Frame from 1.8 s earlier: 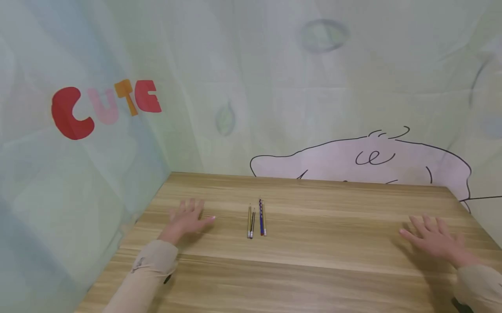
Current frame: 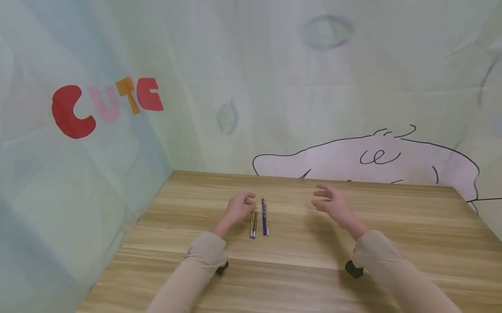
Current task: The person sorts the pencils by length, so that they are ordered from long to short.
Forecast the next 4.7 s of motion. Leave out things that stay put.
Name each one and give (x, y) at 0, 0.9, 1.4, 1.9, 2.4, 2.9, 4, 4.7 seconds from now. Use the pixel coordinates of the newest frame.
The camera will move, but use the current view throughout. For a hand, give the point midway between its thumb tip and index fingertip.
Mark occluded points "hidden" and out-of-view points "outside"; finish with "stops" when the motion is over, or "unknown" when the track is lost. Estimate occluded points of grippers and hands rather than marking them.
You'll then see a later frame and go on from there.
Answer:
blue patterned pencil: (264, 217) (264, 217) (264, 217) (263, 217) (263, 218) (264, 218) (264, 217) (276, 211)
long yellow pencil: (267, 217) (267, 217) (267, 217) (267, 217) (267, 218) (270, 219) (273, 220) (288, 214)
left hand: (247, 200) (254, 208) (255, 212) (255, 213) (255, 214) (257, 216) (257, 215) (268, 210)
right hand: (304, 192) (268, 203) (264, 209) (259, 212) (258, 213) (260, 217) (261, 218) (275, 210)

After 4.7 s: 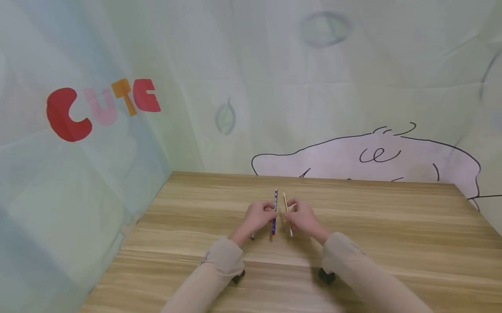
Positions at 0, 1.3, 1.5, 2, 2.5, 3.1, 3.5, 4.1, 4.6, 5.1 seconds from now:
blue patterned pencil: (275, 211) (303, 227) (304, 228) (307, 221) (305, 216) stops
long yellow pencil: (288, 214) (310, 229) (311, 230) (322, 235) (336, 240) (340, 242) (343, 243) (341, 241) (338, 233) (328, 218)
left hand: (267, 210) (295, 225) (297, 226) (299, 220) (297, 216) stops
right hand: (275, 210) (298, 224) (299, 225) (310, 229) (324, 235) (329, 236) (331, 237) (329, 235) (327, 228) (319, 214)

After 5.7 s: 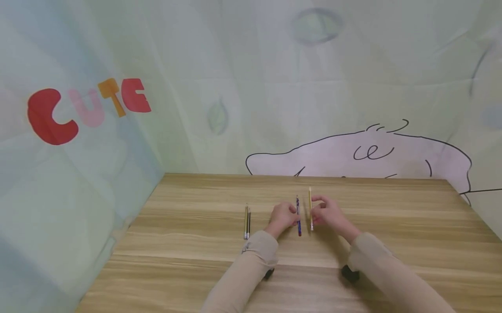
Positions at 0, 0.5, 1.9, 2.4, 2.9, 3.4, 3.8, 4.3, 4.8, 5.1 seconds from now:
long yellow pencil: (311, 209) (305, 211) (304, 216) stops
left hand: (288, 215) (288, 215) (289, 216) (288, 215) (288, 215) (290, 217) (290, 218) (286, 219) (262, 214) (245, 212)
right hand: (301, 205) (294, 208) (295, 213) (294, 214) (294, 213) (295, 216) (295, 216) (293, 218) (275, 213) (261, 214)

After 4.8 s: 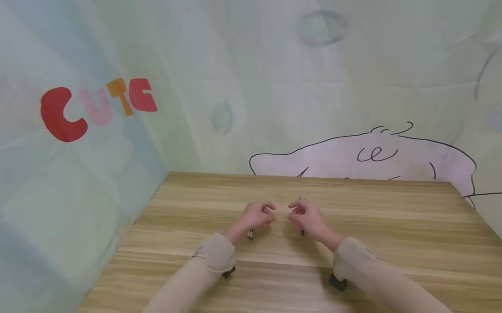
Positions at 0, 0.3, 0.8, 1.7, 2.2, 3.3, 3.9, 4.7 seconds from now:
shorter yellow pencil: (249, 222) (249, 222) (249, 222) (246, 222) (246, 223) (246, 224) (265, 216) (291, 225)
short black striped pencil: (253, 224) (253, 224) (253, 224) (252, 224) (256, 223) (261, 223) (277, 217) (298, 228)
left hand: (266, 212) (249, 209) (239, 212) (238, 217) (239, 219) (240, 219) (256, 213) (283, 221)
right hand: (279, 211) (264, 211) (247, 217) (242, 220) (246, 221) (249, 222) (265, 216) (288, 227)

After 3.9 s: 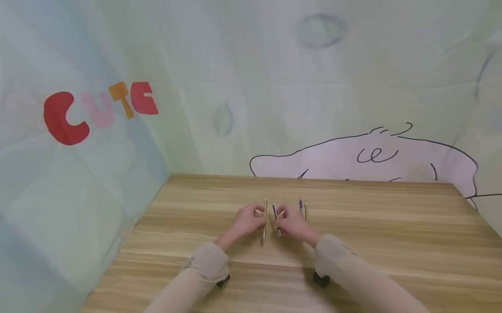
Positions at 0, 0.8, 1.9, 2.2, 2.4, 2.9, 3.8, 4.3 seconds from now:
shorter yellow pencil: (265, 217) (291, 226) (306, 237) (308, 228) (311, 220) (314, 214) (320, 219) (317, 220)
short black striped pencil: (277, 219) (298, 230) (313, 242) (320, 244) (323, 246) (327, 247) stops
left hand: (256, 215) (283, 223) (297, 231) (299, 224) (301, 219) (304, 213) stops
right hand: (266, 218) (288, 228) (301, 240) (309, 242) (311, 244) (316, 245) stops

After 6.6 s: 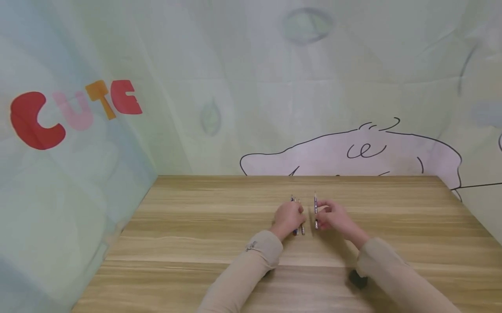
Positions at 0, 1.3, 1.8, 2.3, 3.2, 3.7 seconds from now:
short black striped pencil: (316, 211) (306, 217) stops
right hand: (305, 209) (298, 214) (297, 217) (298, 218) (299, 218) (300, 223)

